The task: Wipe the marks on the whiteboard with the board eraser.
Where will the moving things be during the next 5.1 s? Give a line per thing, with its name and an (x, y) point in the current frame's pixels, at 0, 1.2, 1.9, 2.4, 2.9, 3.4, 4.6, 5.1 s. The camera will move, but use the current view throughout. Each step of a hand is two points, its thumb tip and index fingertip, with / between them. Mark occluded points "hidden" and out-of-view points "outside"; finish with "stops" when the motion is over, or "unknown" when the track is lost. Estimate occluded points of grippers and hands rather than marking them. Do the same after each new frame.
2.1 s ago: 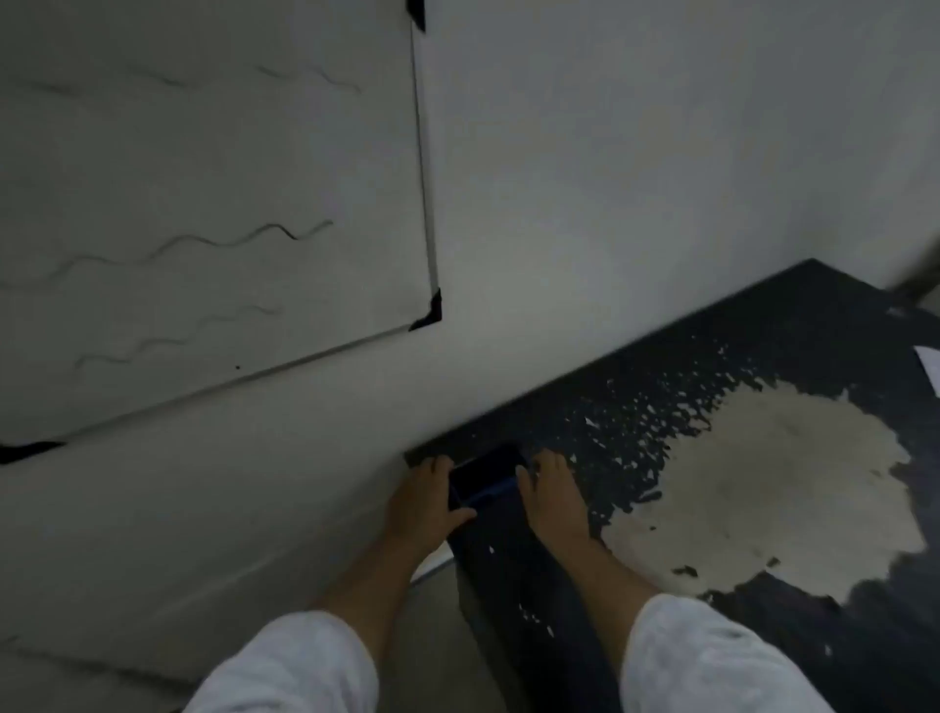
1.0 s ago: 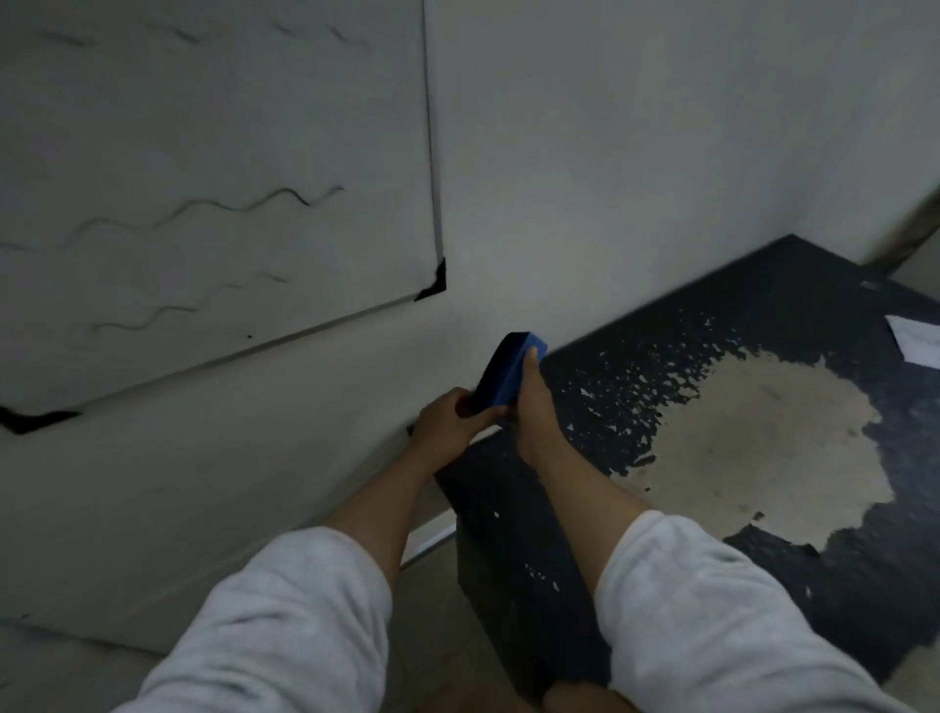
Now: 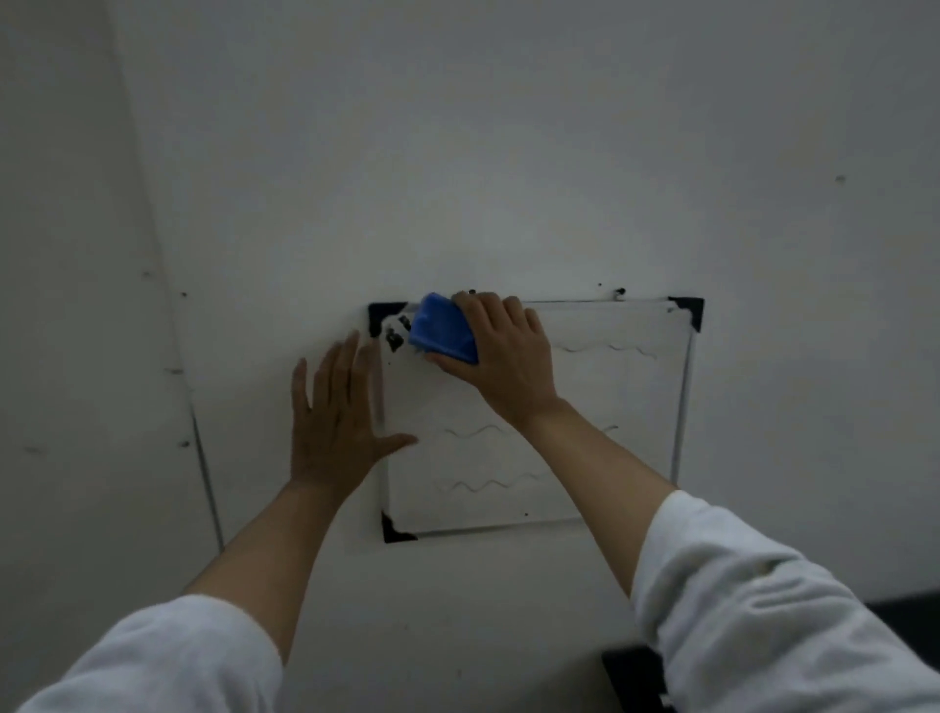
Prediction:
blue board eraser: (455, 332) (481, 381) (578, 346) (597, 355) (589, 385) (674, 386) (561, 370) (507, 392)
left hand: (416, 440)/(359, 344) (412, 465)/(377, 366) (478, 439)/(457, 345) (515, 433)/(498, 337) (522, 437)/(505, 341) (524, 433)/(507, 340) (475, 440)/(460, 346) (418, 455)/(392, 351)
right hand: (431, 344)/(462, 302) (467, 390)/(488, 352) (551, 349)/(593, 325) (573, 359)/(621, 337) (570, 392)/(604, 358) (649, 367)/(698, 378) (540, 376)/(582, 348) (496, 401)/(516, 363)

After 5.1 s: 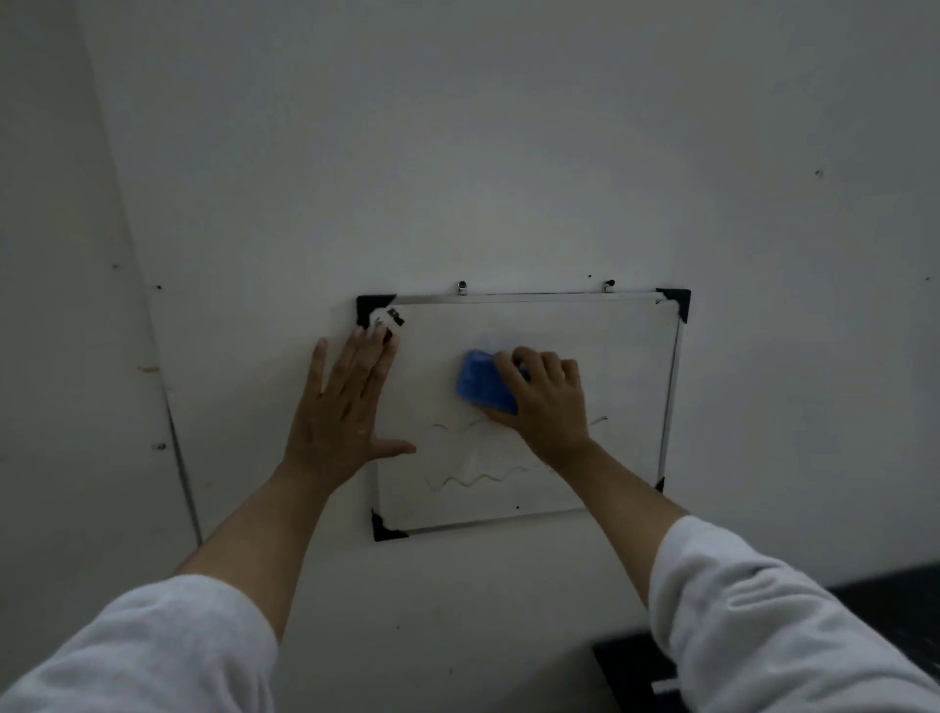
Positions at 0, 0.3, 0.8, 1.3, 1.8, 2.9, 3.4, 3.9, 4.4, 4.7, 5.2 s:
blue board eraser: (498, 385) (478, 373) (440, 390) (435, 330) (405, 397) (544, 378) (532, 347) (481, 371) (423, 338) (418, 367) (414, 376)
left hand: (409, 451)/(380, 344) (385, 465)/(356, 348) (372, 478)/(353, 359) (371, 478)/(350, 361) (368, 478)/(332, 362) (377, 483)/(373, 370) (381, 481)/(375, 369) (452, 380)/(447, 352) (441, 365)/(395, 303) (424, 389)/(398, 339) (429, 390)/(399, 354)
right hand: (486, 394)/(507, 355) (463, 379)/(494, 344) (428, 400)/(436, 358) (416, 332)/(453, 300) (396, 411)/(394, 368) (525, 384)/(562, 354) (502, 345)/(553, 334) (458, 353)/(497, 348) (498, 349)/(477, 342) (612, 358)/(636, 336) (615, 372)/(631, 336)

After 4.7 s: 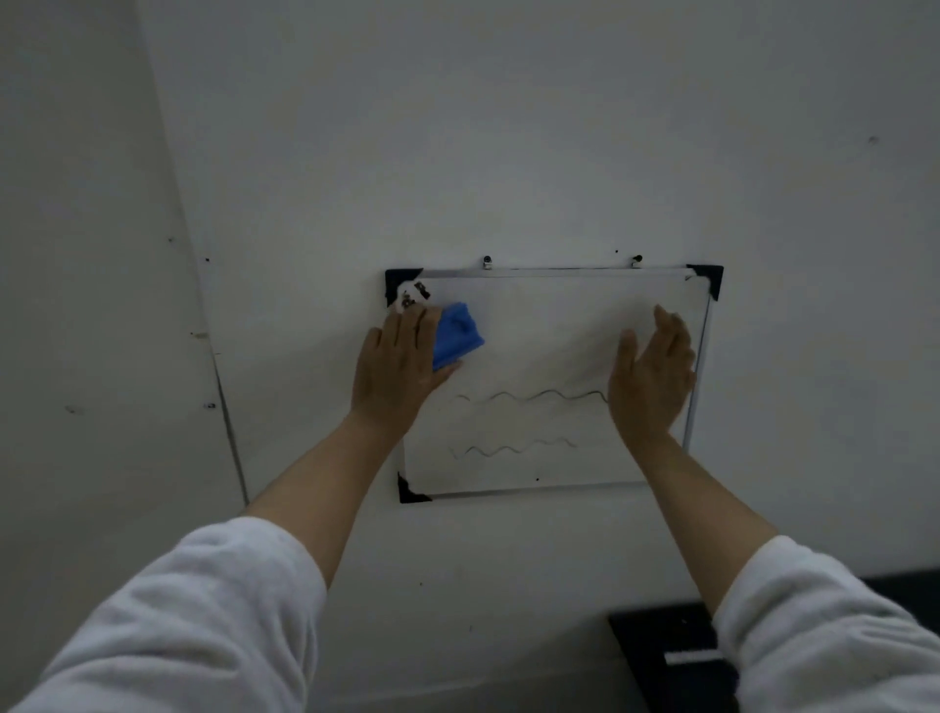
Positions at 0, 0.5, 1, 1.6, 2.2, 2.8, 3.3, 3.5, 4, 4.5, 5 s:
blue board eraser: (442, 340) (438, 348) (474, 356) (507, 416) (525, 403) (562, 346) (591, 379) (596, 408) (613, 417) (626, 418) (641, 429)
left hand: (448, 361)/(423, 312) (453, 361)/(424, 327) (480, 370)/(463, 332) (500, 410)/(522, 389) (527, 412)/(541, 374) (561, 355)/(560, 318) (587, 384)/(598, 353) (594, 404)/(611, 382) (614, 406)/(629, 396) (620, 408)/(642, 394) (632, 425)/(655, 410)
right hand: (635, 334)/(661, 312) (639, 349)/(657, 313) (639, 349)/(656, 315) (641, 350)/(656, 315) (677, 365)/(696, 323) (670, 368)/(694, 321) (669, 369)/(692, 322) (668, 369)/(691, 321) (693, 355)/(711, 310) (692, 356)/(762, 307) (699, 354)/(759, 309)

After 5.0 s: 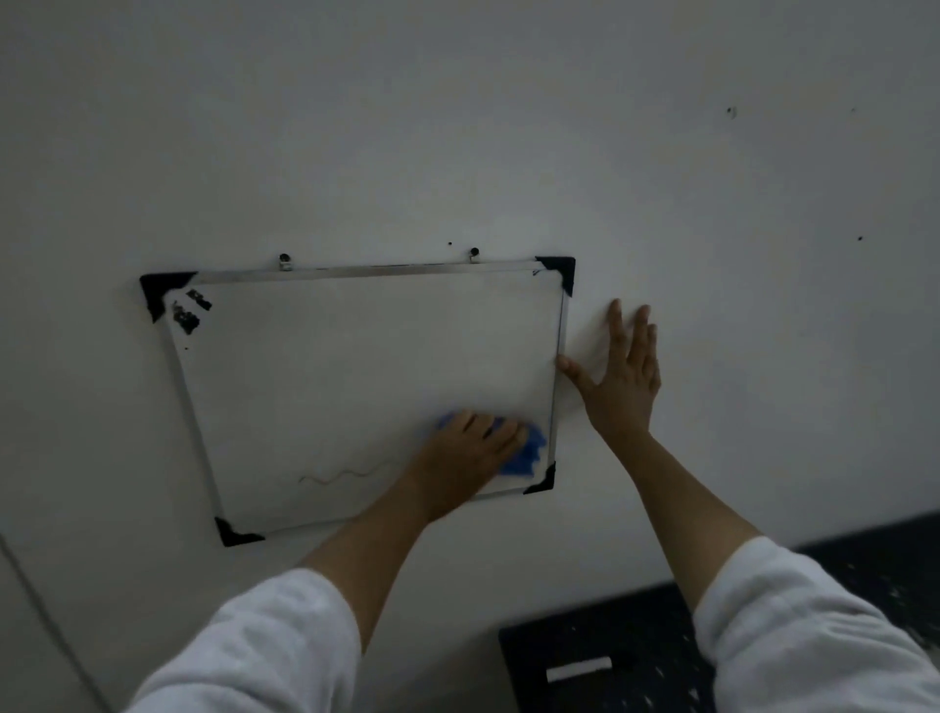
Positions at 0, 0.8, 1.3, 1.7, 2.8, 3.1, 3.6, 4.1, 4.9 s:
blue board eraser: (501, 444) (520, 327) (503, 409) (515, 405) (539, 454) (497, 456) (538, 459) (480, 457) (431, 450)
left hand: (493, 439)/(515, 421) (514, 339)/(522, 292) (487, 413)/(508, 380) (491, 437)/(502, 387) (240, 527)/(238, 414) stops
right hand: (560, 357)/(622, 304) (560, 359)/(622, 304) (558, 359)/(619, 312) (571, 410)/(548, 431) (521, 442)/(569, 428) (476, 469)/(512, 430) (517, 448)/(565, 435) (449, 457)/(501, 435) (406, 458)/(450, 424)

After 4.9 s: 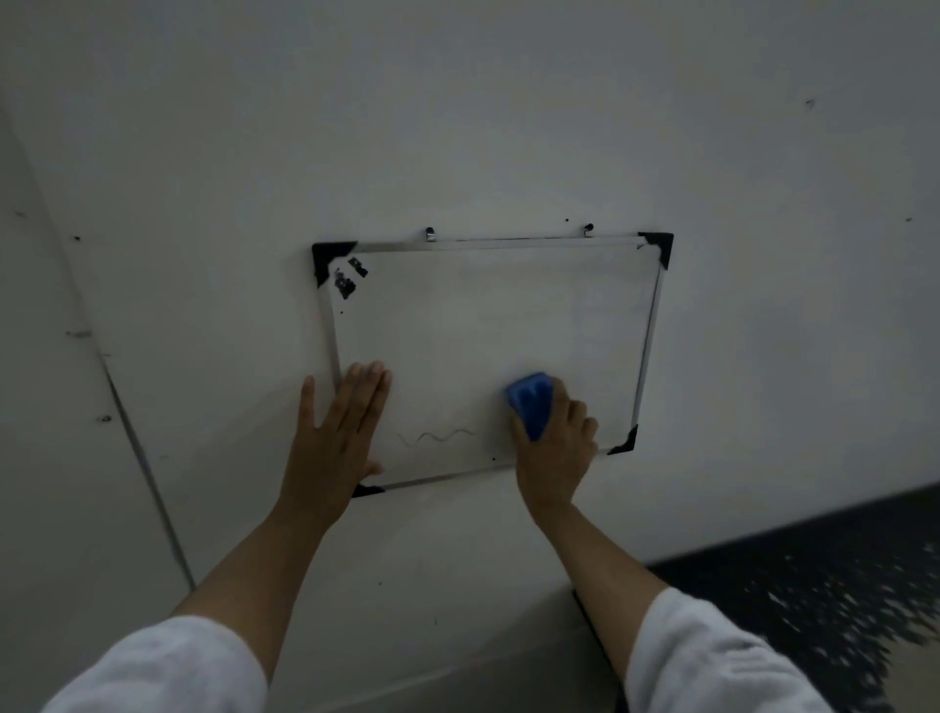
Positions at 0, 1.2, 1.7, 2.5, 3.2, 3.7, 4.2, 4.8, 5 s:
blue board eraser: (536, 412) (475, 420) (447, 434) (412, 466) (401, 436) (387, 428) (390, 448) (444, 329) (409, 387)
left hand: (365, 480)/(373, 376) (359, 484)/(370, 377) (354, 486)/(343, 376) (345, 492)/(323, 378) (339, 499)/(322, 380) (337, 498)/(325, 380) (338, 498)/(323, 379) (337, 500)/(321, 381) (330, 499)/(319, 382)
right hand: (512, 420)/(554, 388) (463, 435)/(478, 387) (435, 454)/(453, 402) (408, 488)/(395, 438) (395, 453)/(374, 406) (383, 441)/(364, 398) (387, 462)/(367, 417) (425, 347)/(451, 292) (403, 405)/(397, 351)

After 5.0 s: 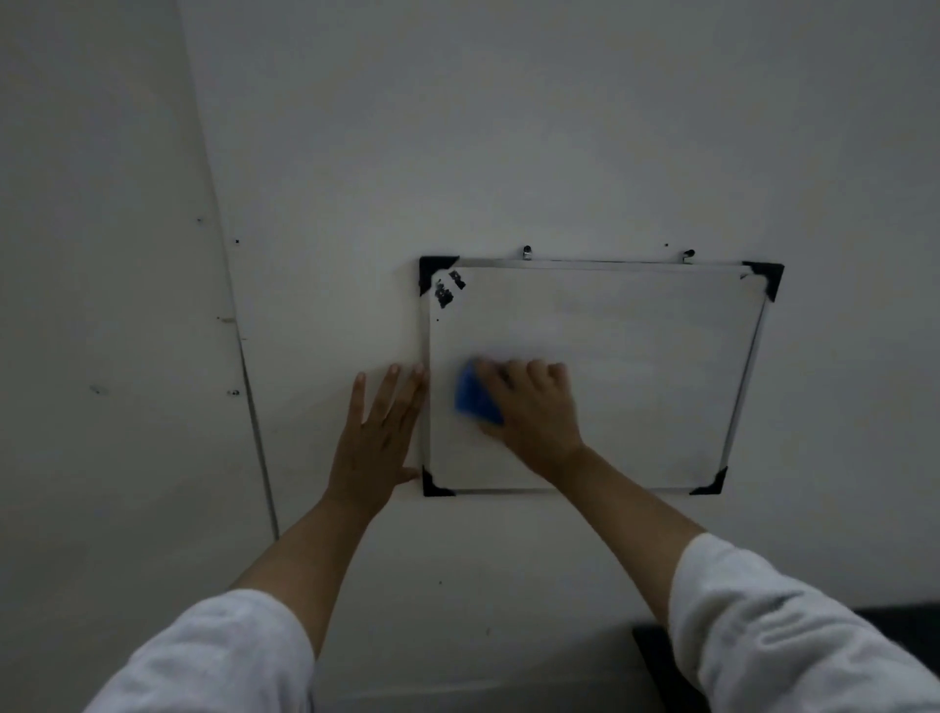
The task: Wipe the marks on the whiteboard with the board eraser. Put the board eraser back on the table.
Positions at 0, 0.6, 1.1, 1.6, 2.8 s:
blue board eraser: (491, 394) (483, 447) (537, 474) (592, 453) (754, 588)
left hand: (406, 491)/(409, 381) (418, 474)/(421, 380) (485, 472)/(500, 405) (518, 467)/(530, 403) (705, 584)/(678, 584)
right hand: (483, 411)/(483, 359) (477, 469)/(467, 419) (532, 493)/(520, 446) (580, 473)/(600, 422) (768, 575)/(801, 570)

